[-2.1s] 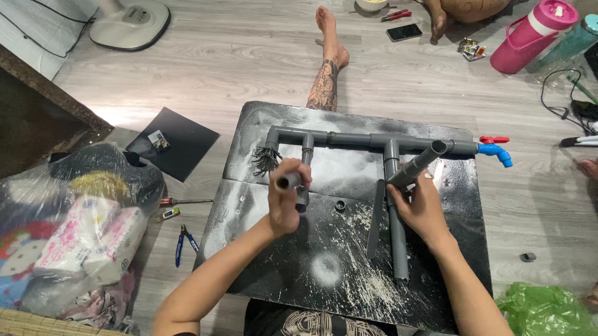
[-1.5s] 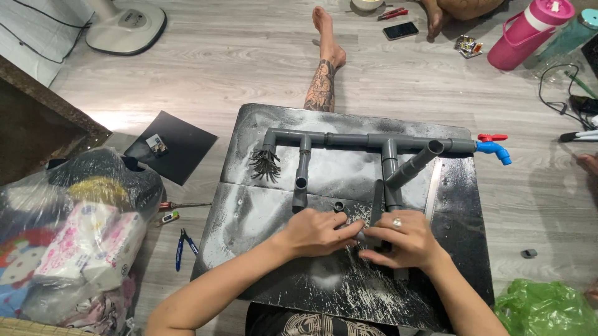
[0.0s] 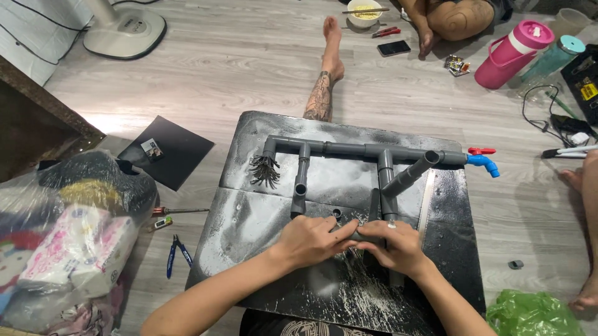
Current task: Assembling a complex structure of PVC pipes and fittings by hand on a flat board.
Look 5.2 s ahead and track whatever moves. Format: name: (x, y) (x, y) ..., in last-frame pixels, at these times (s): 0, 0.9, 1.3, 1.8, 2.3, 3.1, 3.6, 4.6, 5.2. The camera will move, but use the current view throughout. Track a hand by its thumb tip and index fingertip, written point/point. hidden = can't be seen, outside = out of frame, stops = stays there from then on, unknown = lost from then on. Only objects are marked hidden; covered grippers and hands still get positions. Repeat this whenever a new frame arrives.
short bevel-cut grey pipe: (349, 235) (333, 205) (336, 192) (329, 189) (357, 194) stops
grey PVC coupling: (370, 236) (372, 207) (374, 205) (374, 204) (367, 199) stops
grey PVC tee fitting: (299, 200) (299, 200) (299, 200) (299, 200) (299, 200) (303, 199) (305, 198) (337, 238) (323, 200)
short grey connector pipe: (303, 170) (303, 170) (303, 170) (303, 170) (303, 170) (304, 167) (315, 179) hidden (382, 215)
left hand: (354, 238)/(355, 219) (347, 228)/(352, 224) (331, 217)/(343, 209) (333, 216)/(340, 205) (344, 222)/(357, 210) (305, 195)/(305, 165) (307, 201)/(309, 169) (349, 244)/(347, 230) (324, 215)/(329, 182)
right hand: (358, 247)/(360, 232) (376, 226)/(370, 220) (374, 225)/(370, 223) (373, 214)/(371, 215) (372, 218)/(371, 215) (368, 220)/(367, 223) (369, 219)/(367, 218) (356, 238)/(351, 228) (382, 211)/(378, 192)

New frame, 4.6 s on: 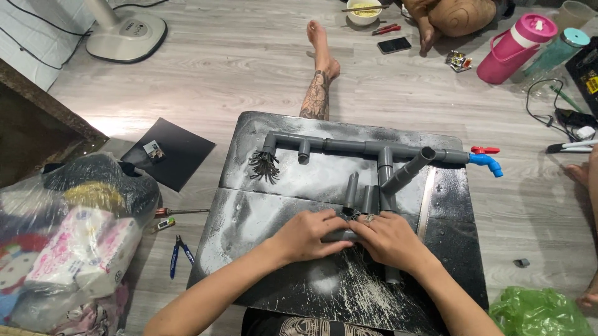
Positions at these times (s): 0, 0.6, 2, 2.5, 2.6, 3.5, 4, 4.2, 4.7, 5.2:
grey PVC tee fitting: (336, 234) (322, 196) (332, 194) stops
short grey connector pipe: hidden (381, 211) (372, 225) (368, 226) (367, 225) (368, 227) (366, 226) stops
grey PVC elbow fitting: (273, 139) (273, 139) (268, 142) (267, 149) (266, 150) (264, 156) (260, 155) (284, 180) (320, 215) (312, 202)
grey pipe piece with frayed end: (264, 166) (264, 166) hidden (262, 177) (263, 178) (258, 179) (259, 177) (312, 181) (351, 222) (351, 221)
left hand: (348, 240)/(346, 226) (323, 211)/(328, 178) (282, 149)/(284, 134) (290, 152)/(292, 144) (291, 154)/(292, 145) (298, 155)/(299, 146) (275, 141)/(279, 150) (299, 166)/(306, 156) (336, 227)/(337, 215) (341, 211)/(340, 203)
right hand: (355, 234)/(350, 224) (382, 207)/(377, 188) (367, 228)/(375, 224) (374, 214)/(381, 220) (374, 211)/(382, 220) (377, 211)/(379, 219) (375, 210)/(379, 218) (357, 226)/(364, 194) (336, 249)/(353, 185) (343, 238)/(343, 216)

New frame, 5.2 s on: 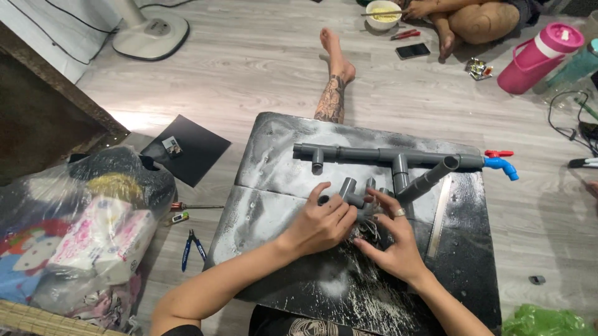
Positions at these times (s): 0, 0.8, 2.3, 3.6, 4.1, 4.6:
grey PVC elbow fitting: (326, 204) (339, 222) (323, 192) (325, 188) stops
grey pipe piece with frayed end: (364, 225) (375, 222) (350, 257) (344, 236) (350, 235) (350, 235)
left hand: (354, 215)/(353, 207) (355, 226)/(348, 218) (321, 200)/(330, 189) (338, 239)/(346, 224) (339, 208)/(338, 205) (321, 162)/(335, 150)
right hand: (356, 242)/(356, 221) (367, 231)/(362, 224) (358, 259)/(357, 257) (389, 222)/(378, 228) (445, 214)/(456, 200) (403, 196)/(415, 184)

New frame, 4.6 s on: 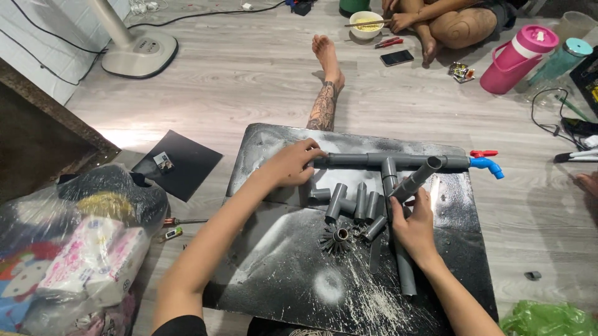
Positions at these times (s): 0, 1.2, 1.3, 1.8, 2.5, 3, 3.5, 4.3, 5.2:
large branched grey PVC pipe frame: (390, 177) (383, 178) (384, 178) (394, 180) (388, 181) (388, 184) (388, 182) (380, 182) (375, 186)
grey PVC tee with pipe stubs: (316, 161) (307, 162) (307, 163) (292, 167) (299, 232) stops
short plain grey pipe: (348, 161) (340, 161) (341, 162) (351, 162) (345, 163) (346, 166) (345, 166) (331, 168) (322, 173)
blue tap with red handle: (485, 164) (472, 157) (471, 156) (485, 167) (482, 164) (481, 168) (480, 165) (471, 150) (468, 142)
grey PVC tap adapter: (456, 162) (446, 158) (445, 157) (460, 166) (454, 164) (454, 167) (453, 165) (445, 152) (440, 147)
left hand: (308, 169)/(321, 156) (326, 170)/(316, 162) (326, 170)/(315, 163) (304, 167)/(290, 169) (316, 216)/(302, 201) (305, 178)/(304, 168) (308, 181)/(308, 179) (314, 175)/(309, 165) (316, 184)/(321, 182)
right hand: (389, 198)/(401, 185) (388, 199)/(395, 184) (389, 198)/(397, 183) (394, 203)/(402, 187) (387, 202)/(397, 188) (383, 206)/(393, 191) (384, 205)/(392, 192) (379, 209)/(389, 198) (376, 222)/(385, 204)

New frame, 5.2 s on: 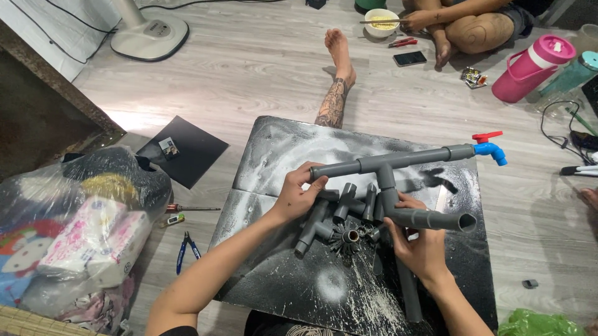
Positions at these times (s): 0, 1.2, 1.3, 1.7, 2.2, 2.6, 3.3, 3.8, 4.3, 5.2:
large branched grey PVC pipe frame: (387, 187) (390, 186) (391, 187) (395, 187) (407, 185) (399, 187) (399, 186) (401, 188) (412, 173) (281, 174)
short plain grey pipe: (335, 170) (337, 169) (337, 170) (324, 171) (330, 184) (320, 205) (325, 211) (332, 213) stops
blue tap with red handle: (489, 149) (494, 146) (492, 148) (501, 151) (503, 183) (495, 177) (495, 179) (497, 180) (544, 166) (447, 156)
grey PVC tap adapter: (459, 152) (464, 149) (463, 151) (470, 153) (482, 178) (469, 175) (469, 177) (471, 178) (506, 161) (384, 160)
left hand: (328, 180)/(332, 179) (318, 177)/(339, 167) (321, 177)/(339, 168) (327, 178)/(336, 170) (331, 183)/(312, 200) (337, 214)/(328, 199) (334, 225)/(334, 208) (335, 202)/(330, 203) (329, 181)/(333, 177) (301, 154)/(304, 132)
right hand: (386, 223)/(396, 205) (388, 223)/(401, 205) (387, 224)/(400, 207) (391, 223)/(403, 205) (402, 207)/(416, 202) (391, 210)/(411, 216) (396, 212)/(408, 212) (397, 216)/(409, 193) (401, 198)/(411, 187) (388, 172)/(380, 148)

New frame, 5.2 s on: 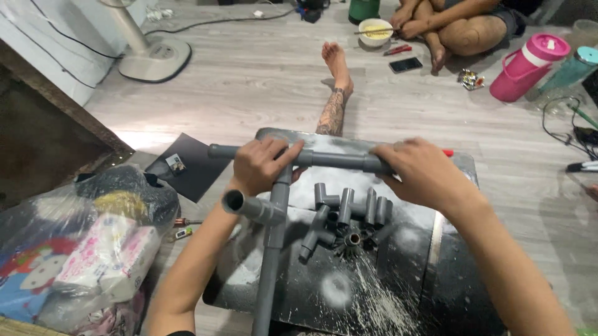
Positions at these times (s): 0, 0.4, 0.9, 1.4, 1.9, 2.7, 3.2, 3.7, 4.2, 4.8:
large branched grey PVC pipe frame: (281, 183) (270, 178) (301, 169) (311, 182) (313, 183) stops
blue tap with red handle: (443, 157) (450, 158) (451, 195) (430, 202) (423, 209) (390, 240) (385, 243) (399, 243) (401, 237) (391, 234)
grey PVC tap adapter: (381, 164) (386, 157) (430, 186) (403, 195) (398, 198) (362, 259) (359, 263) (361, 253) (360, 257) (362, 250)
left hand: (300, 163)/(302, 141) (295, 161)/(295, 142) (303, 156)/(312, 139) (305, 163)/(325, 153) (302, 156)/(319, 140) (363, 258)/(371, 259) (369, 274)/(357, 262) (368, 256)/(361, 245) (364, 258)/(367, 244) (360, 256)/(359, 240)
right hand: (386, 176)/(377, 152) (403, 148)/(390, 141) (430, 197)/(440, 177) (405, 204)/(405, 180) (402, 207)/(407, 189) (372, 260)/(366, 240) (369, 251)/(362, 240) (378, 246)/(381, 248) (377, 246)/(375, 234) (372, 248)/(374, 236)

